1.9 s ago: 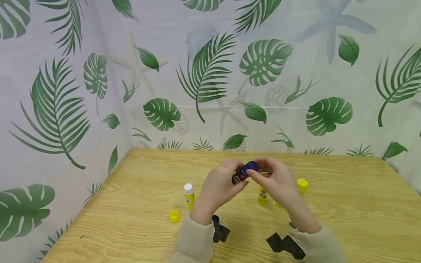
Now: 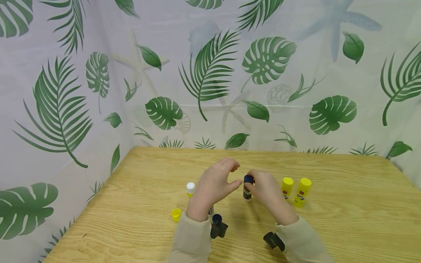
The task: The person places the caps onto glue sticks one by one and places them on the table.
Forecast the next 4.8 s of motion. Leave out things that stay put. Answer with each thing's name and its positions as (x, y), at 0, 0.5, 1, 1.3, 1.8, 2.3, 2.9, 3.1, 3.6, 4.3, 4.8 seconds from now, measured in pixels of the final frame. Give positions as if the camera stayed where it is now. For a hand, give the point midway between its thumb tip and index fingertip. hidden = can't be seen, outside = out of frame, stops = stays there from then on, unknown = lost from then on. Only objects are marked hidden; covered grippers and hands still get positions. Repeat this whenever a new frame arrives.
dark blue glue stick: (211, 210) (211, 210) (211, 210) (211, 210) (211, 210) (211, 210) (210, 205) (210, 204) (210, 201) (218, 178) (218, 174)
left hand: (245, 171) (243, 172) (241, 175) (236, 179) (226, 184) (222, 189) (218, 189) (217, 190) (217, 189) (225, 173) (226, 169)
right hand: (249, 177) (250, 176) (250, 173) (249, 175) (248, 176) (248, 178) (246, 180) (245, 180) (245, 180) (234, 191) (223, 209)

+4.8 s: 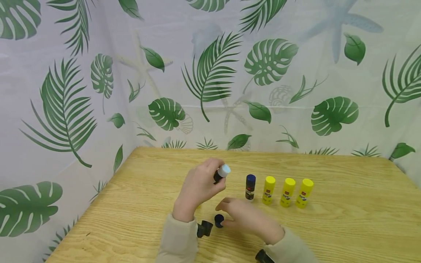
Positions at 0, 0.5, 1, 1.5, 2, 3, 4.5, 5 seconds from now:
dark blue glue stick: (220, 174) (220, 174) (219, 173) (219, 173) (219, 173) (223, 176) (230, 181) (232, 183)
dark blue glue stick cap: (219, 221) (219, 221) (219, 222) (226, 222) (231, 221) (245, 190) (249, 181) (249, 181)
left hand: (229, 169) (231, 167) (229, 168) (229, 170) (229, 170) (232, 172) (237, 178) (238, 180)
right hand: (225, 210) (224, 215) (224, 218) (230, 218) (235, 215) (244, 188) (248, 179) (247, 178)

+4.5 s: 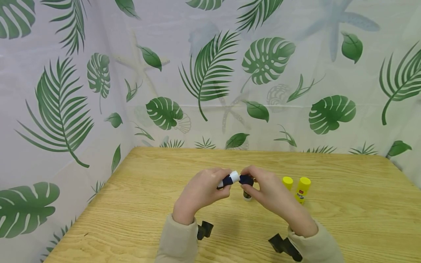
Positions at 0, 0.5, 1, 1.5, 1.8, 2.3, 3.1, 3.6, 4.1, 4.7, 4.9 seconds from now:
dark blue glue stick: (228, 180) (229, 182) (230, 183) (232, 185) (232, 185) (233, 185) (233, 181) (235, 182) stops

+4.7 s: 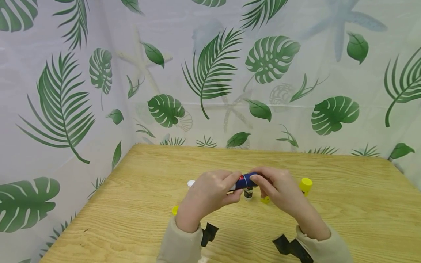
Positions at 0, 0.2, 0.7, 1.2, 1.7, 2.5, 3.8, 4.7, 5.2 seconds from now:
dark blue glue stick: (240, 183) (240, 182) (239, 180) (239, 181) (231, 173) (235, 173) (234, 185) stops
dark blue glue stick cap: (251, 179) (251, 179) (250, 174) (251, 175) (240, 168) (236, 167) (234, 176) stops
left hand: (243, 181) (243, 180) (244, 176) (246, 177) (236, 171) (242, 171) (240, 179) (242, 176) (231, 179)
right hand: (253, 173) (252, 173) (254, 169) (255, 170) (256, 166) (257, 167) (255, 168) (254, 177) (253, 183)

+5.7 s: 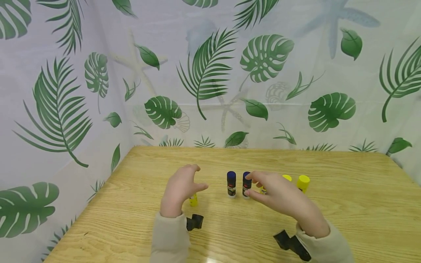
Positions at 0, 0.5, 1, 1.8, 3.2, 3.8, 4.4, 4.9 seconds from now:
yellow glue stick with white tip: (193, 200) (193, 200) (192, 195) (191, 194) (181, 168) (135, 165) (122, 166) (120, 156)
left hand: (211, 174) (206, 180) (206, 184) (202, 182) (192, 161) (163, 156) (148, 157) (146, 156)
right hand: (248, 182) (247, 183) (247, 184) (247, 183) (241, 187) (219, 193) (190, 198) (184, 201)

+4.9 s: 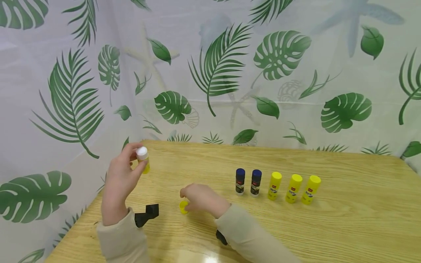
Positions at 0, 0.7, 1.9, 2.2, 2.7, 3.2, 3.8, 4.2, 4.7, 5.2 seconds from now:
yellow glue stick with white tip: (144, 159) (152, 168) (188, 165) (200, 164) (227, 165) (240, 171) (250, 176) (250, 177) (250, 176) (246, 180)
yellow glue stick cap: (184, 207) (183, 210) (243, 193) (253, 189) (266, 187) (265, 181) (267, 176) (265, 175) (264, 175) (261, 178)
left hand: (157, 152) (165, 159) (200, 158) (212, 158) (238, 161) (250, 166) (258, 172) (259, 173) (258, 174) (258, 177)
right hand: (192, 197) (191, 204) (245, 191) (254, 186) (264, 184) (263, 177) (265, 174) (269, 173) (270, 173) (268, 177)

